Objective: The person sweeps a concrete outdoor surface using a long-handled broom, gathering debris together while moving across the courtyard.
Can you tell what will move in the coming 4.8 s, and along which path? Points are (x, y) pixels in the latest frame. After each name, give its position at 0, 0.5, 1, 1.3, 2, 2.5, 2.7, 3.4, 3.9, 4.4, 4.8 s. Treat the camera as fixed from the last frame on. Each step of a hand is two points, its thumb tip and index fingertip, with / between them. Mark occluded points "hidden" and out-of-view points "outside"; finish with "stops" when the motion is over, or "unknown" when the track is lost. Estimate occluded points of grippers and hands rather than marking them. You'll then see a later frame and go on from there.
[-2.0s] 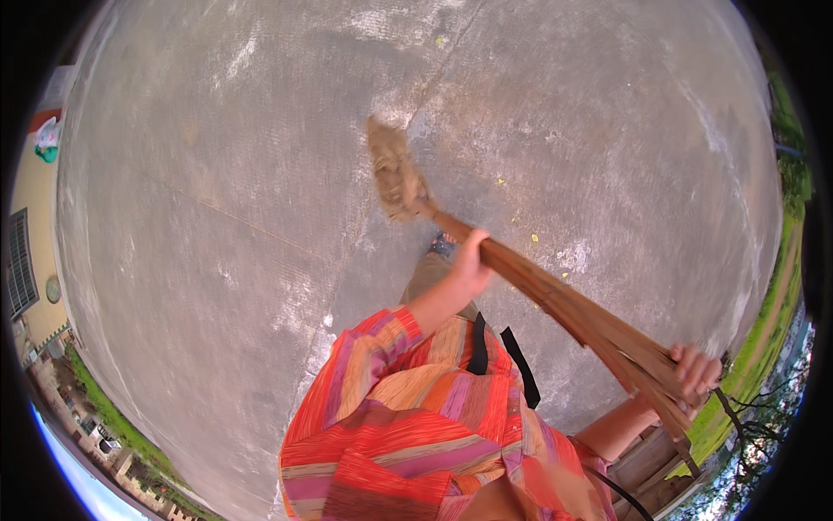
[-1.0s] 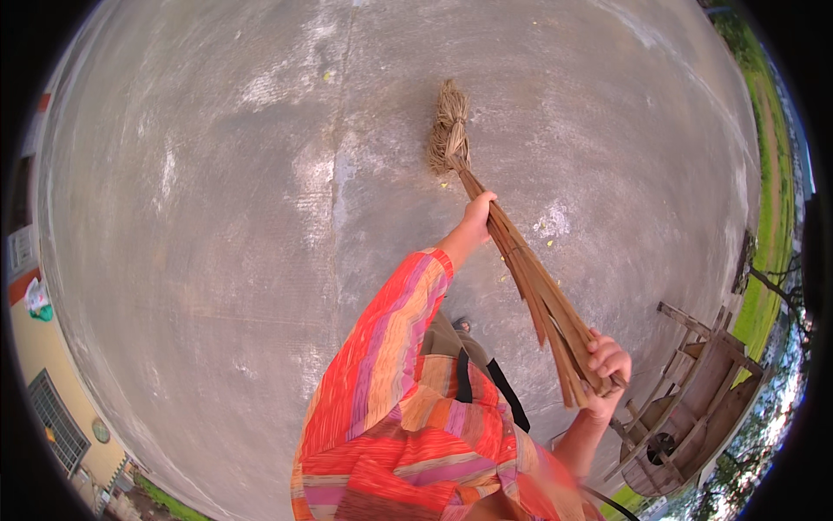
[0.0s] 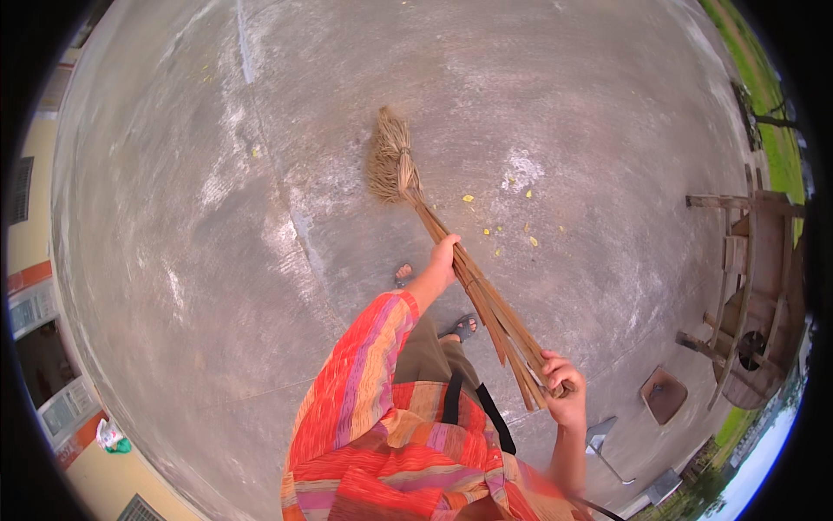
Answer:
long-handled straw broom: (442, 240) (588, 380) (555, 402) (520, 368) (380, 258) (437, 367) (444, 379) (330, 223) (394, 223) (580, 303) (550, 266)
left hand: (457, 237)/(457, 243) (594, 377)/(591, 379) (541, 404)/(535, 407) (506, 378)/(500, 380) (343, 306)/(343, 292) (419, 380)/(417, 376) (436, 391)/(432, 390) (301, 245)/(299, 243) (343, 258)/(361, 242) (591, 314)/(584, 316) (540, 277)/(535, 286)
right hand: (541, 390)/(557, 383) outside (518, 441)/(526, 431) (539, 423)/(551, 404) (489, 396)/(492, 381) (465, 424)/(470, 412) (457, 455)/(461, 447) (458, 347)/(462, 337) (456, 341)/(459, 333) (578, 296)/(569, 296) (520, 254)/(521, 265)

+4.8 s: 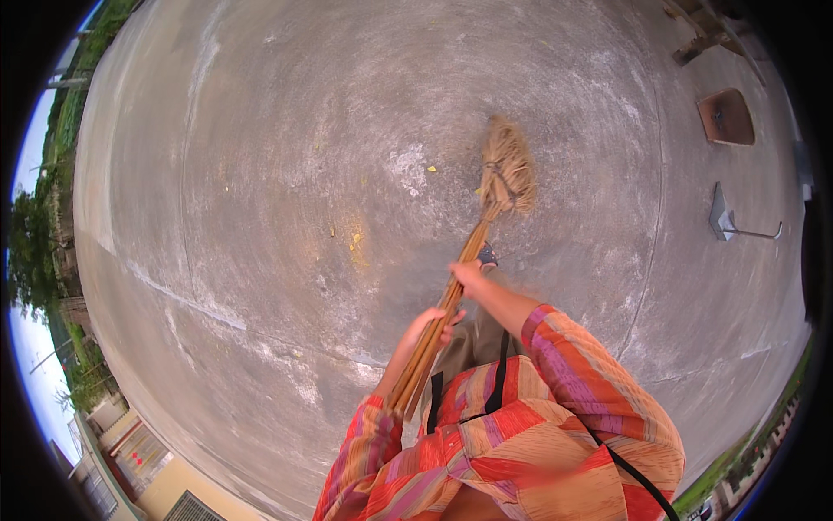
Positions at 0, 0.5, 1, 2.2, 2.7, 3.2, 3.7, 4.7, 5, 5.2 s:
long-handled straw broom: (470, 255) (363, 320) (505, 160) (430, 51) outside outside (469, 39) outside outside outside
left hand: (442, 312)/(458, 307) (359, 420)/(370, 406) (493, 199)/(505, 209) (413, 97)/(430, 112) outside outside (526, 38)/(532, 52) outside outside outside
right hand: (449, 266)/(466, 262) (353, 359)/(372, 339) (499, 157)/(502, 161) (417, 75)/(429, 72) outside (553, 4)/(557, 10) (461, 78)/(466, 82) outside (495, 1)/(499, 7) (485, 20)/(486, 25)

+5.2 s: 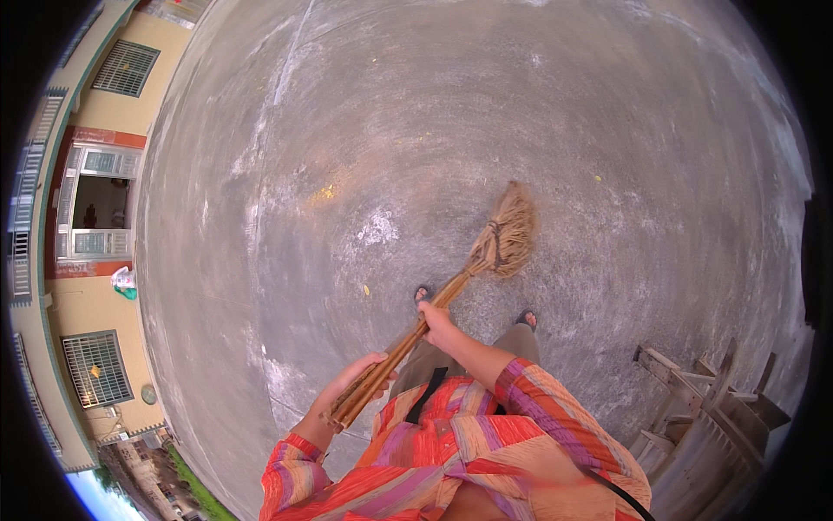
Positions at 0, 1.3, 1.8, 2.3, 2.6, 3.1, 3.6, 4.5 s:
long-handled straw broom: (440, 302) (359, 255) (281, 215) (411, 201) (376, 198) (266, 195) (365, 93) (291, 108)
left hand: (382, 355)/(395, 364) (283, 247)/(296, 261) (228, 273)/(243, 270) (352, 215)/(365, 232) (308, 209)/(319, 221) (214, 239)/(232, 248) (320, 106)/(332, 114) (247, 117)/(264, 131)
right hand: (417, 307)/(429, 306) (363, 264)/(365, 269) (269, 239)/(272, 243) (425, 216)/(429, 219) (383, 216)/(387, 218) (256, 222)/(259, 223) (379, 109)/(384, 111) (284, 136)/(289, 136)

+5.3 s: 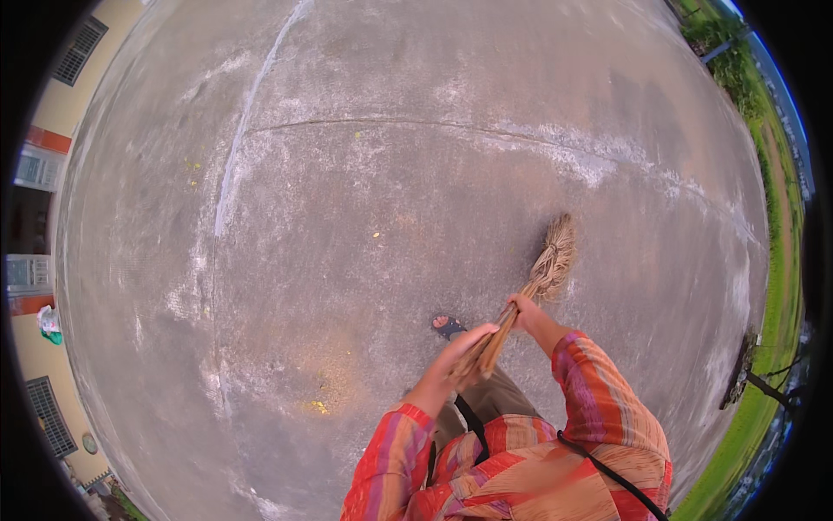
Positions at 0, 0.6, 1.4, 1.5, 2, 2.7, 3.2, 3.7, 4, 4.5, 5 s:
long-handled straw broom: (521, 301) (381, 389) (390, 269) (372, 328) (384, 469) (408, 413) (381, 495) (314, 416) (285, 232) (301, 351) (268, 352)
left hand: (487, 328)/(497, 339) (392, 448)/(411, 449) (381, 341)/(397, 332) (374, 405)/(387, 394) outside (398, 468)/(416, 465) outside (344, 508)/(360, 485) (273, 287)/(296, 284) (308, 432)/(325, 422) (299, 457)/(327, 440)
right hand: (507, 300)/(509, 303) (381, 418)/(388, 417) (383, 286)/(389, 287) (373, 345)/(379, 344) (406, 490)/(409, 488) (412, 394)/(415, 394) (394, 511)/(397, 509) (337, 442)/(339, 439) (309, 243)/(314, 240) (324, 379)/(331, 377) (295, 391)/(299, 388)

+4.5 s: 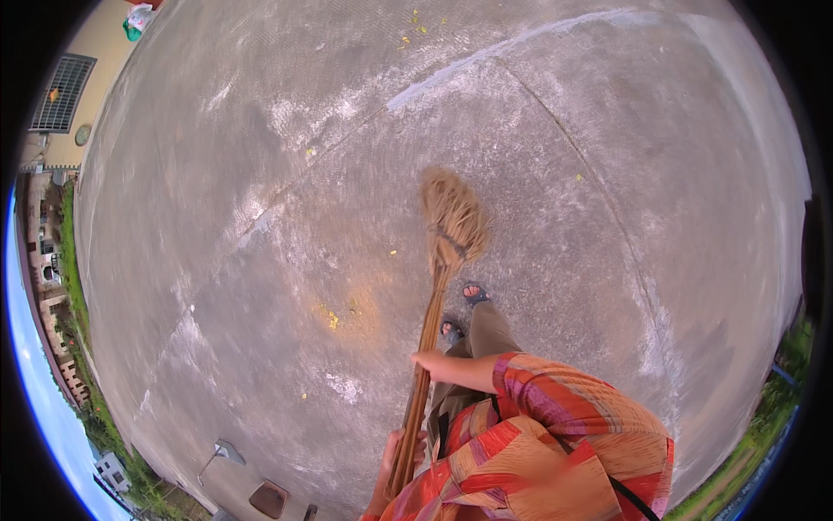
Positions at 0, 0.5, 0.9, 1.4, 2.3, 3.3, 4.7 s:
long-handled straw broom: (428, 336) (414, 327) (547, 149) (577, 82) (549, 27) (554, 13) (537, 58)
left hand: (404, 429)/(423, 430) (393, 456)/(414, 444) (529, 223)/(544, 224) (543, 113)/(572, 122) (532, 26)/(551, 35) (548, 24)/(566, 35) (542, 43)/(562, 56)
right hand: (411, 358)/(415, 359) (396, 366)/(400, 364) (524, 175)/(524, 176) (577, 89)/(569, 92) (542, 49)/(543, 51) (546, 31)/(548, 35) (533, 100)/(535, 104)

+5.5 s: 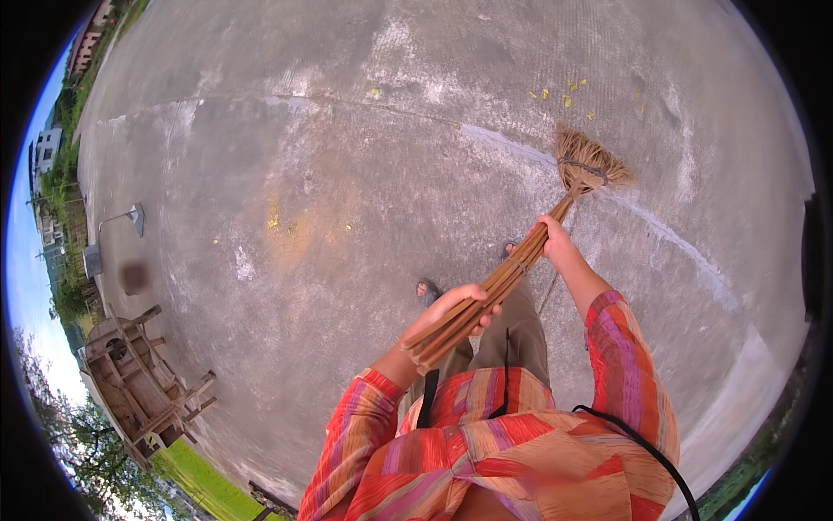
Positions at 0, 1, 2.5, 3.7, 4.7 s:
long-handled straw broom: (543, 232) (400, 316) (191, 308) (304, 322) (275, 329)
left hand: (484, 291)/(499, 294) (361, 417)/(380, 391) (184, 360)/(188, 351) (337, 326)/(335, 325) (305, 324)/(311, 326)
right hand: (535, 216)/(534, 221) (416, 299)/(416, 305) (192, 327)/(201, 333) (326, 417)/(340, 398) (282, 395)/(291, 381)

